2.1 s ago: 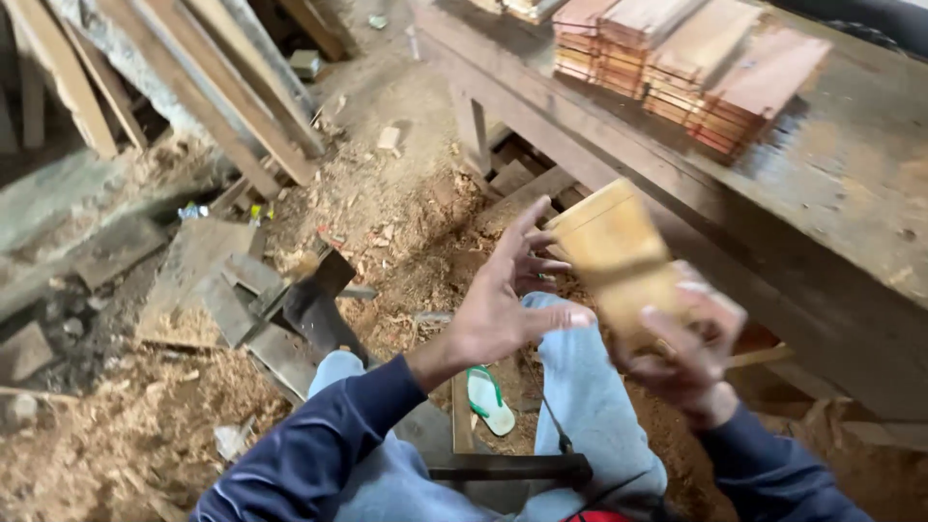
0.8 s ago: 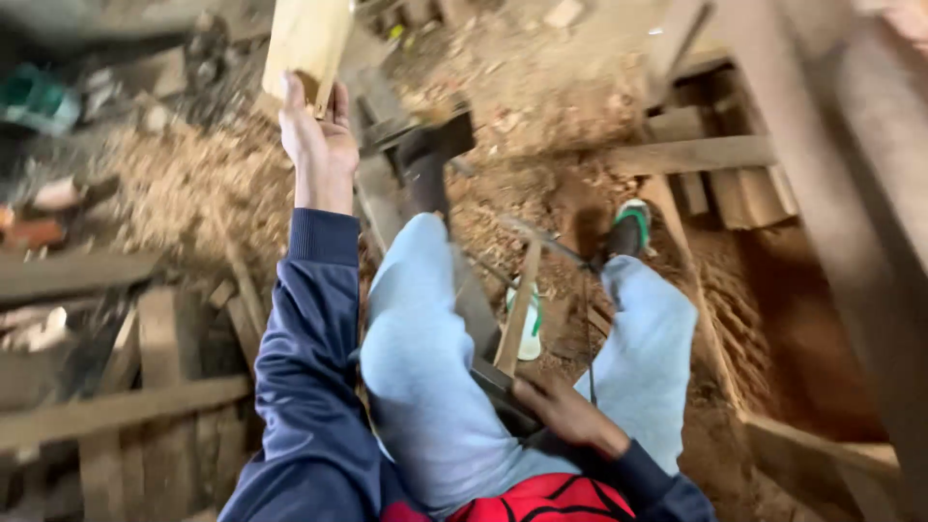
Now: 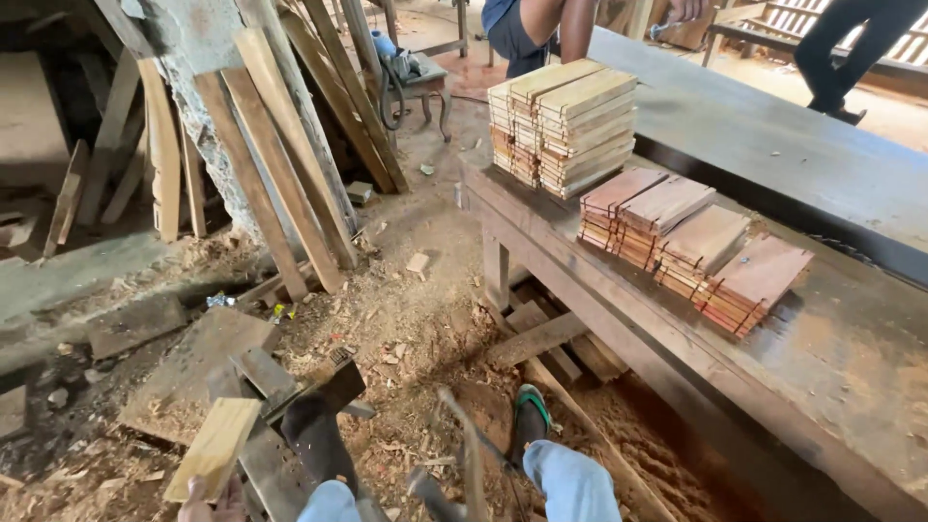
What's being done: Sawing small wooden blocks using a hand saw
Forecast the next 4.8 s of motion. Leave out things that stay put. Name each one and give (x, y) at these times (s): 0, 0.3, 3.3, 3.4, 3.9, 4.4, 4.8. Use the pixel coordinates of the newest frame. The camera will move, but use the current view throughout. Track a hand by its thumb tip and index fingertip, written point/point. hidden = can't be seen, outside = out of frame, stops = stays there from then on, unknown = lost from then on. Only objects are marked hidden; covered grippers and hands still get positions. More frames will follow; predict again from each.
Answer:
small yellowish wooden block: (215, 447) (256, 398) (292, 403) (292, 403) (302, 411) stops
frame hand saw: (470, 471) (498, 434) (532, 433) (532, 440) (526, 440) (521, 439) (511, 431)
left hand: (191, 473)/(202, 478) (249, 454)/(225, 437) (237, 439)/(223, 420) (251, 443)/(239, 429) (330, 385)/(319, 379) (320, 388)/(313, 378) (322, 384)/(313, 374)
right hand: (525, 454)/(541, 464) (529, 517)/(541, 492) (558, 515)/(551, 494) outside unknown

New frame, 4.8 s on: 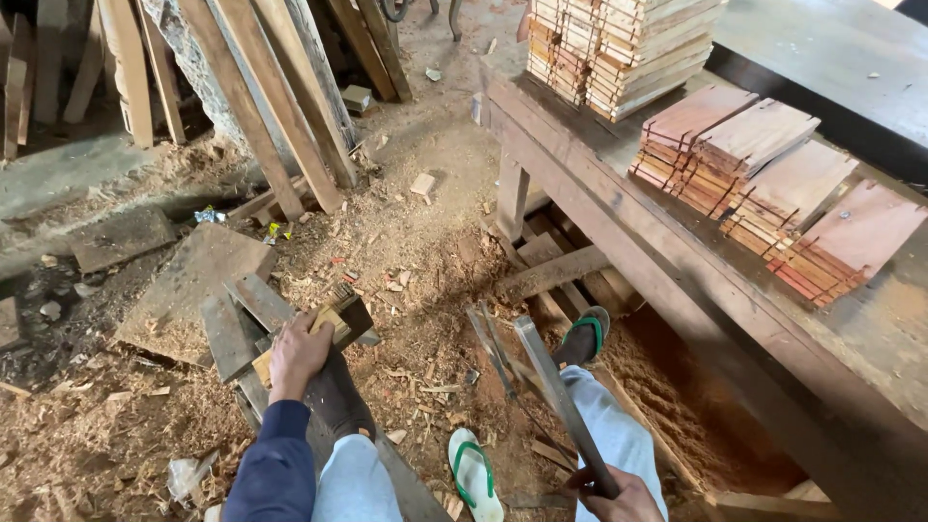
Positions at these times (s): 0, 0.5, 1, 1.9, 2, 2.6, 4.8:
right hand: (588, 495)/(571, 485) (586, 499)/(571, 485) (584, 471)/(568, 472) (582, 476)/(566, 476) (578, 480)/(566, 475) (570, 491)/(566, 479) unknown

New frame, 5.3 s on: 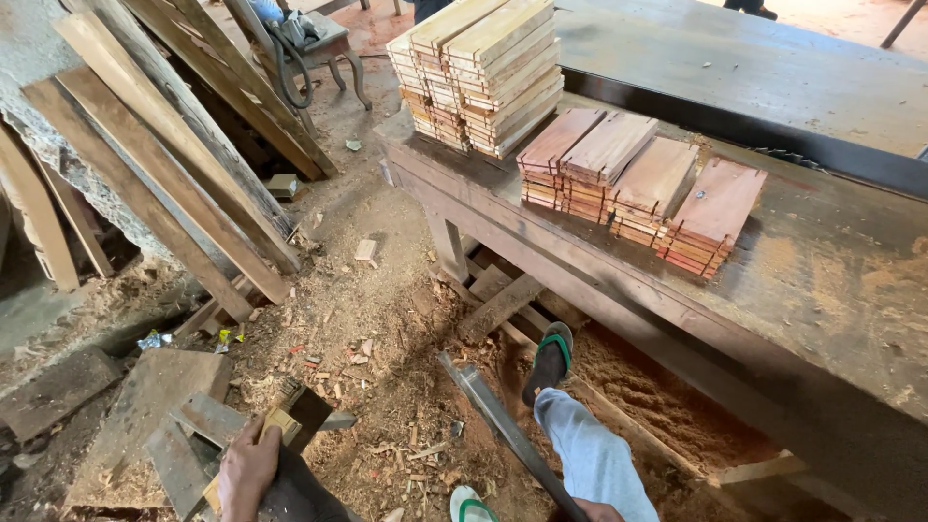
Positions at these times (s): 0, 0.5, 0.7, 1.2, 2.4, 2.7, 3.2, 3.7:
small yellowish wooden block: (257, 455) (260, 455) (260, 454) hidden (272, 438) (265, 432) (263, 447) (272, 446)
frame hand saw: hidden (501, 423) (502, 419) (501, 432) (311, 330) (325, 337) (330, 375) (338, 376)
left hand: (274, 424)/(263, 412) (276, 423)/(263, 411) (276, 420)/(263, 410) (275, 430)/(261, 422) (268, 423)/(268, 427) (265, 415)/(256, 424) (260, 421)/(257, 429) (271, 423)/(259, 440)

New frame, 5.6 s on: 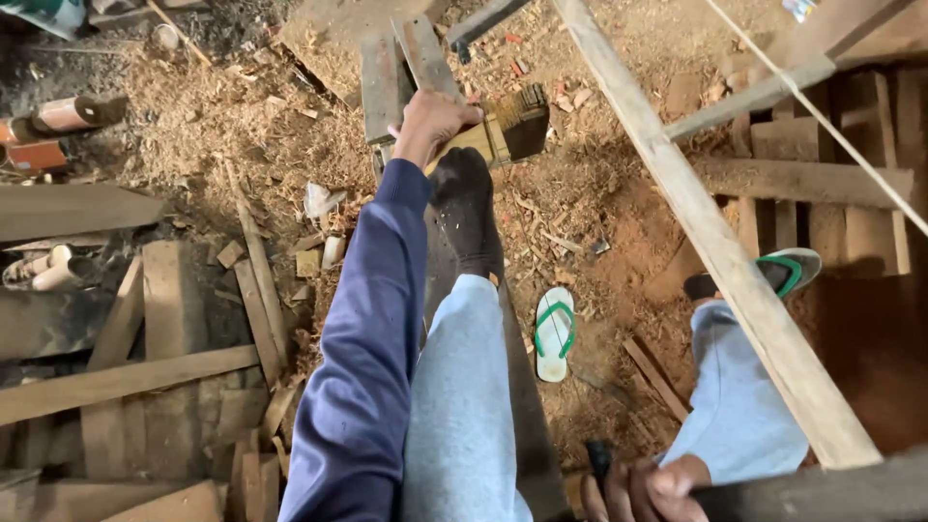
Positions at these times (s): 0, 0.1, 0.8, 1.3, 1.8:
frame hand saw: (674, 171) (669, 157) (637, 111) (600, 87) (656, 108)
left hand: (478, 121)/(444, 99) (479, 121)/(438, 89) (478, 125)/(465, 121) (475, 120)/(469, 126) (492, 109)/(481, 114)
right hand: (672, 494)/(666, 499) (647, 448)/(651, 472) (583, 305)/(591, 309) (544, 226)/(551, 241) (595, 315)/(603, 353)

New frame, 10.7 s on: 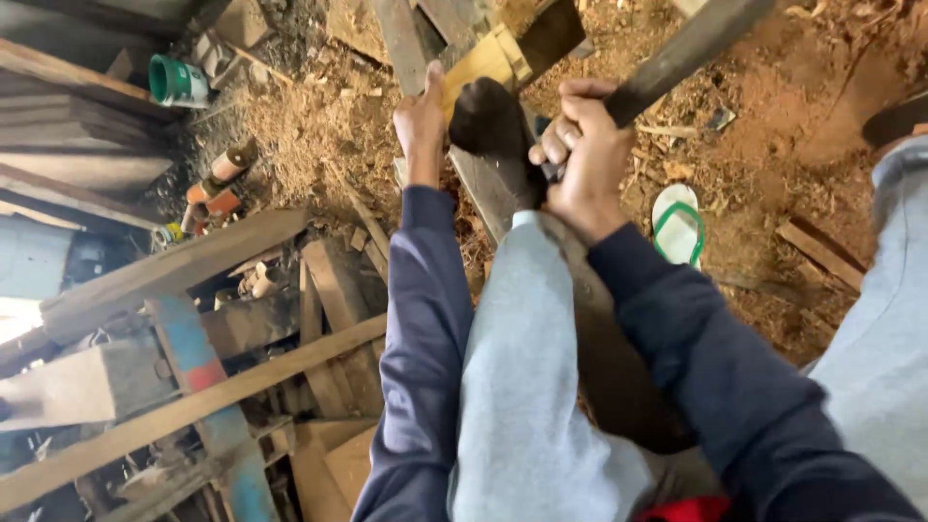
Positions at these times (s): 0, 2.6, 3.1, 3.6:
small yellowish wooden block: (478, 70) (414, 177) (414, 177) (430, 72)
frame hand saw: (674, 51) (886, 180) (920, 202) (872, 228)
right hand: (564, 103)/(585, 144) (843, 356)/(834, 355) (841, 374)/(844, 369) (843, 383)/(840, 368)

